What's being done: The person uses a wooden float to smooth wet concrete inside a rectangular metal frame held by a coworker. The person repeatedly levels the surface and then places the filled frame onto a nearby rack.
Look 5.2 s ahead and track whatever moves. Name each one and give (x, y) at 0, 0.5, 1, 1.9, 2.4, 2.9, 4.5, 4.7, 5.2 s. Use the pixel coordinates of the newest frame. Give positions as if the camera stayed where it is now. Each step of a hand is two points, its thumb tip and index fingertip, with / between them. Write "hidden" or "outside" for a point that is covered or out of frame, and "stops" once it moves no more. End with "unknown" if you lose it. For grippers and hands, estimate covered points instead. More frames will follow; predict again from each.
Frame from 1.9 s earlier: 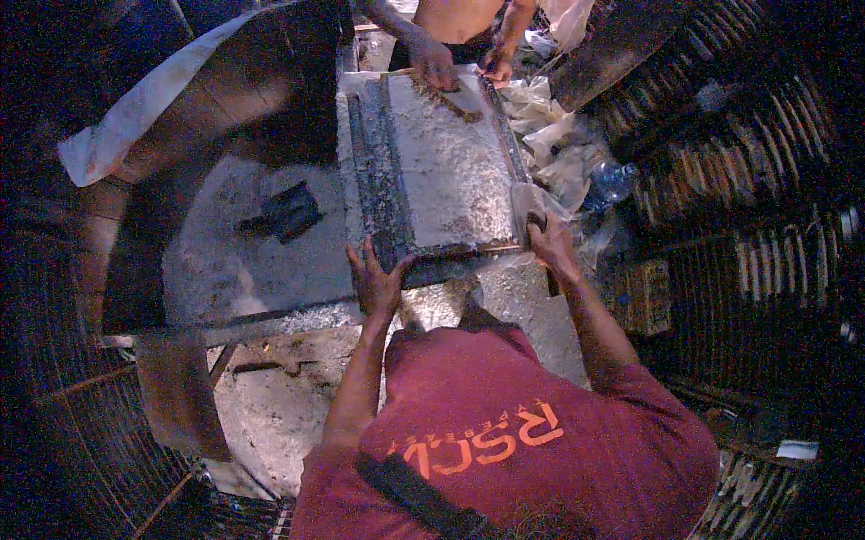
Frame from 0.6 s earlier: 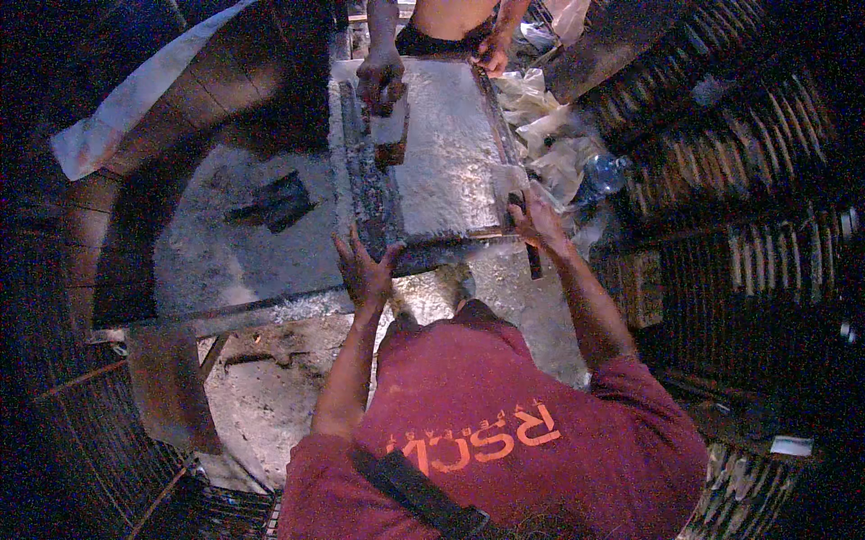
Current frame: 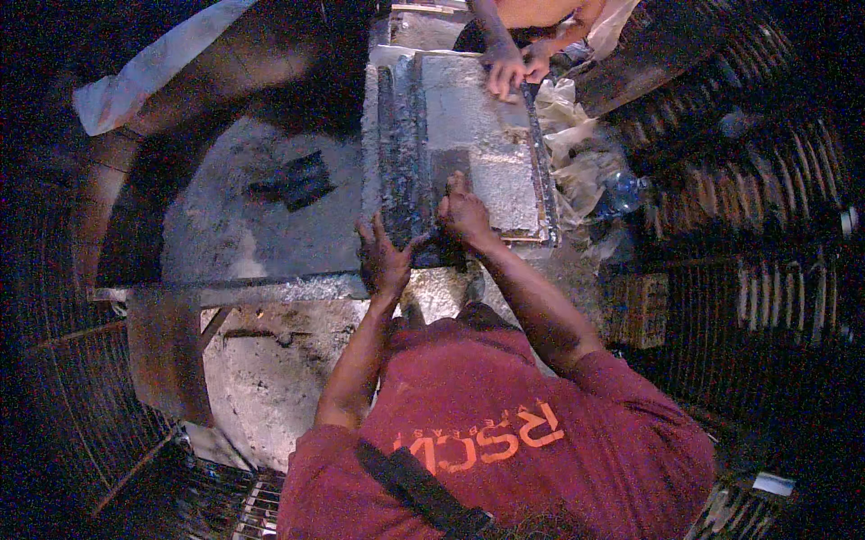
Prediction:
wooden float: (453, 178) (463, 180) (489, 206) (513, 152) (503, 159) (602, 237) (578, 203) (547, 188) (570, 258)
rectangular mold tray with wet concrete: (470, 146) (470, 146) (470, 146) (470, 146) (470, 146) (470, 146) (485, 153) (476, 147) (534, 198)
right hand: (441, 202)/(460, 175) (482, 184)/(480, 172) (521, 219)/(516, 190) (500, 163)/(508, 148) (496, 183)/(502, 168) (587, 259)/(575, 247) (549, 223)/(548, 221) (523, 213)/(522, 210) (545, 294)/(542, 277)

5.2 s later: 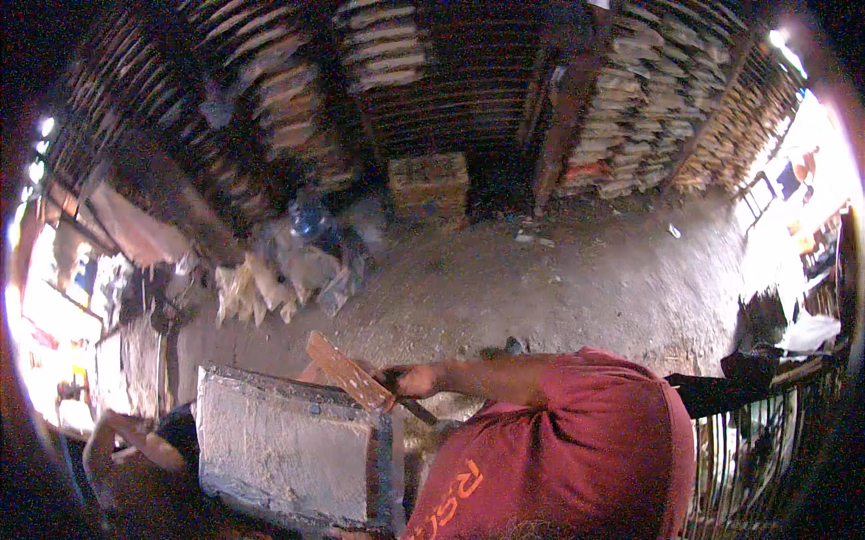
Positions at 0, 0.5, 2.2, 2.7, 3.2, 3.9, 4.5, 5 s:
wooden float: (351, 374) (508, 205) hidden hidden hidden hidden hidden hidden
rectangular mold tray with wet concrete: (292, 452) (411, 184) hidden hidden hidden hidden hidden hidden
left hand: (331, 494)/(303, 497) (420, 325)/(346, 298) unknown
right hand: (387, 401)/(373, 399) (522, 256)/(507, 249) unknown

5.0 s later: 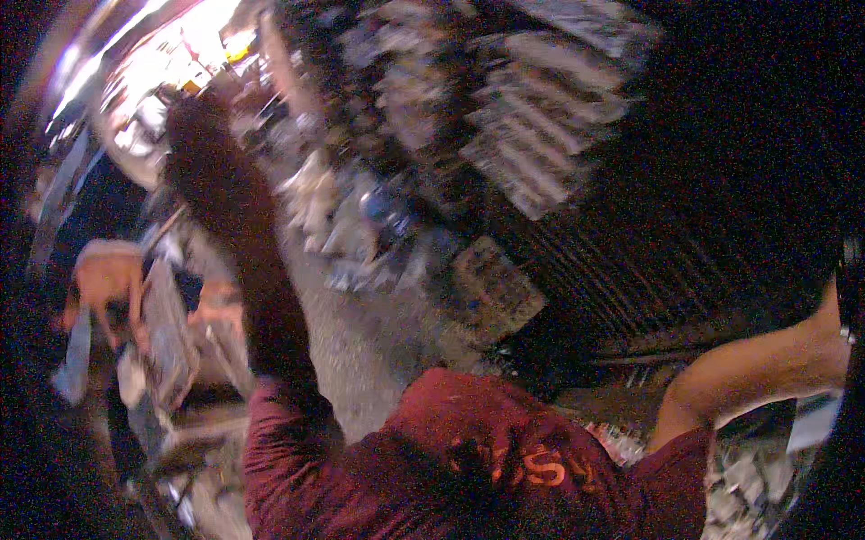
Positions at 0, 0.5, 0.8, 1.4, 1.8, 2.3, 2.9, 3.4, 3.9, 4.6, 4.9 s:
wooden float: hidden (495, 357) (485, 403) (377, 400) (176, 401) (168, 358) (174, 390) (189, 372) (174, 338) (165, 299) (169, 289)
left hand: (297, 95)/(307, 88) (384, 476)/(383, 479) (352, 485)/(356, 489) (223, 461)/(230, 459) (184, 422)/(185, 420) (178, 399)/(179, 399) (184, 396)/(188, 398) (180, 399)/(181, 401) (180, 407)/(182, 408) stops
right hand: (799, 252)/(817, 227) (508, 373)/(506, 372) (487, 403)/(495, 401) (373, 403)/(392, 398) (180, 399)/(182, 390) (172, 368)/(175, 361) (176, 394)/(180, 383) (191, 374)/(194, 366) (173, 336)/(179, 329) (166, 300)/(167, 294) (173, 289)/(175, 280)

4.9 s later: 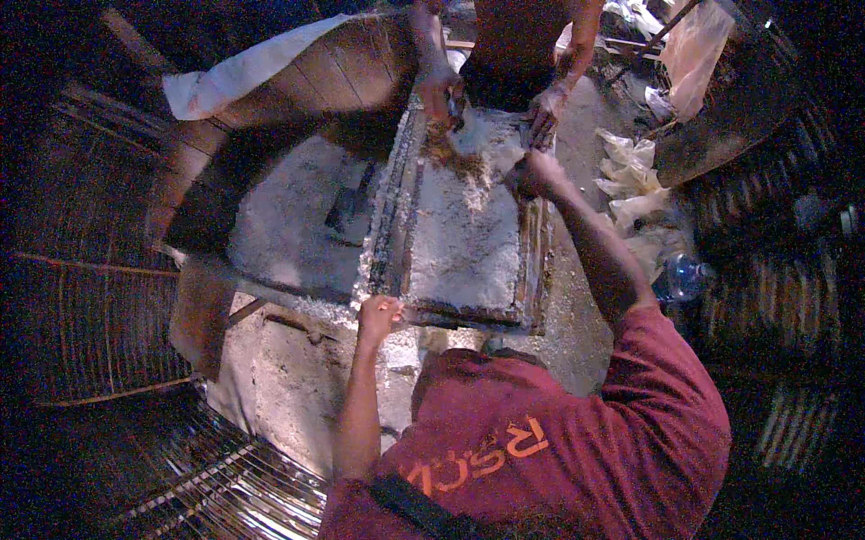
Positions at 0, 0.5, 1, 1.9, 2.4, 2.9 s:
wooden float: (511, 169) (483, 191) (515, 286) (464, 237) (500, 254) (528, 263)
left hand: (399, 304)/(397, 303) (407, 300)/(404, 302) (413, 299)/(408, 300) stops
right hand: (521, 178)/(528, 169) (493, 200)/(496, 192) (530, 304)/(529, 291) (464, 249)/(470, 235) (498, 272)/(501, 266) (537, 279)/(544, 259)

